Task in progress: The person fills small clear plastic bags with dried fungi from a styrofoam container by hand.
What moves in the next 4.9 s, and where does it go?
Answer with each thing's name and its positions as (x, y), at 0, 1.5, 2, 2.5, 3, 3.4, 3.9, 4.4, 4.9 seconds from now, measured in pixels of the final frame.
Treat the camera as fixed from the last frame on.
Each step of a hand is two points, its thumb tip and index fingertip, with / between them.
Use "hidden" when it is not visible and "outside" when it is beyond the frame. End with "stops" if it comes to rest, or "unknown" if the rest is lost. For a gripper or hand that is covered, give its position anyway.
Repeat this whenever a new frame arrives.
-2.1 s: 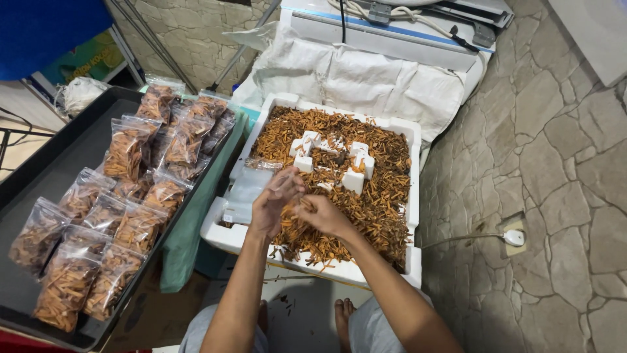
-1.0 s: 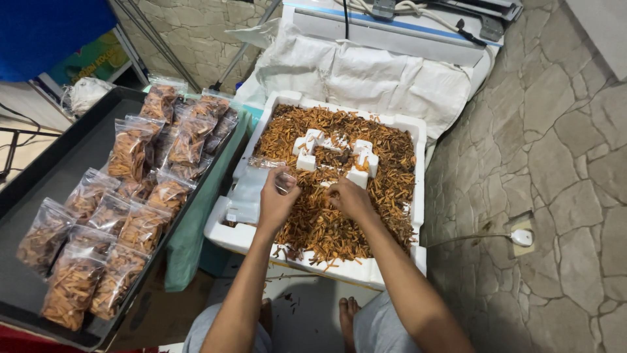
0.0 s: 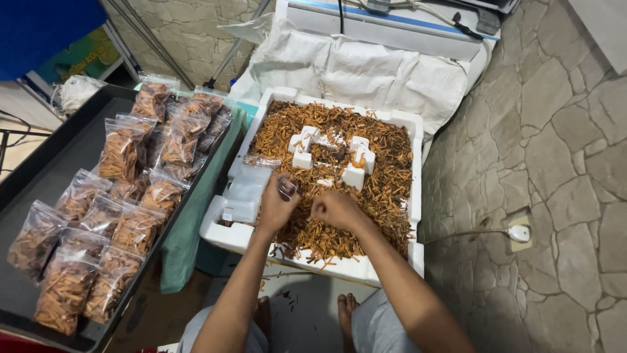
small clear zip bag of dried fungi: (287, 196) (289, 195) (299, 202) (296, 197) (292, 197) stops
left hand: (299, 196)/(290, 177) (298, 197)/(292, 174) (309, 207)/(307, 182) (304, 202)/(301, 178) stops
right hand: (316, 217)/(315, 219) (315, 213)/(313, 204) (310, 184)/(307, 185) (327, 209)/(321, 200) (322, 198)/(320, 197) (319, 203)/(314, 199) (315, 211)/(313, 205) (310, 213)/(310, 211) (311, 186)/(315, 187)

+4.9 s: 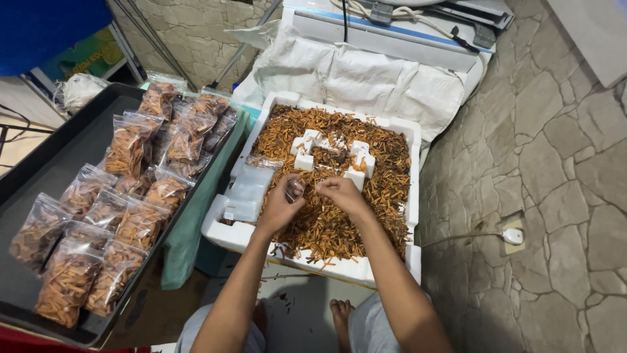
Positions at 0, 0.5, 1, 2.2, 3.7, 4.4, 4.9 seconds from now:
small clear zip bag of dried fungi: (294, 195) (298, 195) (291, 208) (282, 202) (282, 202) (301, 199) (307, 219)
left hand: (303, 201)/(300, 178) (306, 200)/(305, 178) (277, 187)/(288, 165) (266, 185)/(270, 162) (269, 187)/(273, 162) (307, 203)/(310, 180) (305, 207)/(323, 184)
right hand: (315, 186)/(318, 187) (324, 178)/(319, 178) (346, 196)/(349, 195) (319, 200)/(317, 197) (315, 203)/(313, 202) (315, 184)/(310, 185) (307, 202)/(311, 198)

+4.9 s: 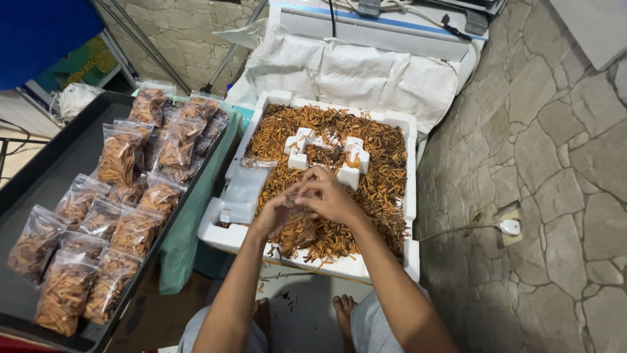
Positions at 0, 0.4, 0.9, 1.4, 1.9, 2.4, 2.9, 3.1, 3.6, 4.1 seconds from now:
small clear zip bag of dried fungi: (298, 220) (299, 189) (298, 189) (300, 189) (295, 190) (294, 191) (291, 192) (295, 191) (296, 190) (308, 220)
left hand: (294, 209)/(313, 183) (302, 188)/(299, 182) (299, 184)/(297, 189) (302, 182)/(300, 183) (292, 178)/(293, 180) (287, 181)/(287, 177) (278, 173)/(290, 175) (284, 176)/(293, 176) (288, 172)/(293, 173) (312, 207)/(315, 184)
right hand: (297, 203)/(301, 199) (319, 183)/(324, 182) (313, 184)/(308, 181) (316, 178)/(317, 182) (307, 184)/(308, 189) (305, 189)/(302, 185) (301, 190)/(298, 186) (308, 185)/(305, 182) (311, 180)/(308, 178) (304, 199)/(306, 208)

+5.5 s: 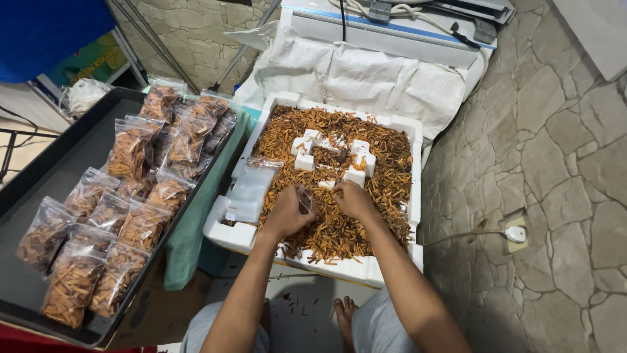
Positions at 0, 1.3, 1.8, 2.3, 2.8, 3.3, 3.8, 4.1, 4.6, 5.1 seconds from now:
small clear zip bag of dried fungi: (303, 209) (301, 207) (302, 207) (301, 207) (301, 209) (290, 205) (283, 204) (273, 195) (285, 196) (301, 207)
left hand: (313, 216)/(302, 191) (312, 209)/(299, 192) (317, 214)/(303, 193) (312, 210)/(301, 191) (314, 213)/(302, 191) (287, 192)/(286, 171) (262, 178)/(286, 166) (282, 177)/(269, 160) (298, 201)/(294, 183) (313, 212)/(306, 190)
right hand: (334, 198)/(332, 194) (329, 192)/(328, 189) (313, 191)/(312, 190) (322, 207)/(322, 203) (313, 191)/(314, 192) (320, 183)/(315, 185) (300, 208)/(298, 205) (310, 202)/(312, 198) (316, 204)/(314, 201) (317, 205)/(315, 204)

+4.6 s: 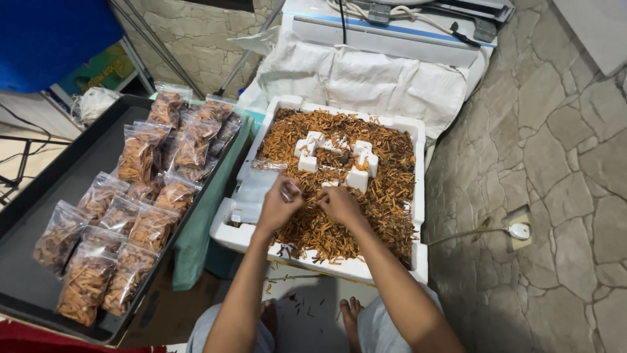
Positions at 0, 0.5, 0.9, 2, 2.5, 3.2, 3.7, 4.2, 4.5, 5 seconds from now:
small clear zip bag of dried fungi: (289, 198) (305, 208) (308, 208) (300, 205) (296, 203) (271, 196) stops
left hand: (302, 202)/(298, 185) (317, 213)/(310, 192) (319, 215)/(312, 192) (310, 209)/(304, 189) (306, 204)/(300, 187) (284, 188)/(270, 175) (280, 186)/(266, 174) (282, 187)/(268, 174) (285, 189)/(272, 176) (287, 189)/(274, 175)
right hand: (320, 205)/(318, 202) (321, 206)/(319, 205) (319, 190)/(318, 189) (323, 210)/(321, 208) (325, 195)/(327, 190) (318, 211)/(316, 203) (318, 217)/(314, 212) (313, 216)/(312, 211) stops

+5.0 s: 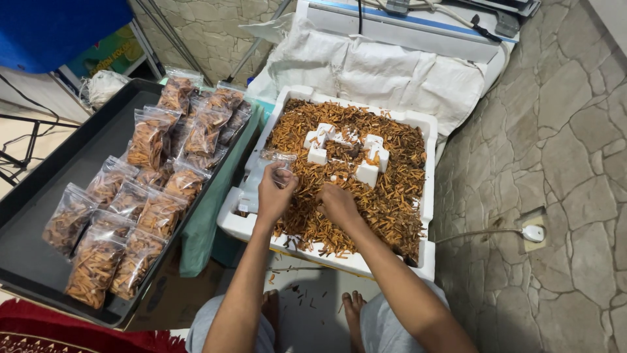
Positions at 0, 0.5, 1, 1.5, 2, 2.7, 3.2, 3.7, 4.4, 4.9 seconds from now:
small clear zip bag of dried fungi: (282, 186) (286, 187) (303, 192) (307, 200) (296, 200) (270, 187) (272, 186) (274, 188) (276, 187) (297, 204)
left hand: (297, 179)/(284, 165) (302, 181)/(287, 166) (318, 197)/(309, 178) (297, 180)/(301, 162) (286, 175)/(289, 159) (270, 168)/(259, 153) (272, 166)/(260, 152) (276, 168)/(265, 153) (279, 169)/(269, 154) (293, 181)/(304, 163)
right hand: (319, 207)/(321, 202) (325, 187)/(324, 185) (318, 179)/(317, 177) (335, 171)/(331, 169) (318, 189)/(315, 188) (275, 227)/(281, 218) (291, 220)/(292, 214) (333, 186)/(327, 177) (310, 200)/(314, 197) (324, 175)/(323, 169)

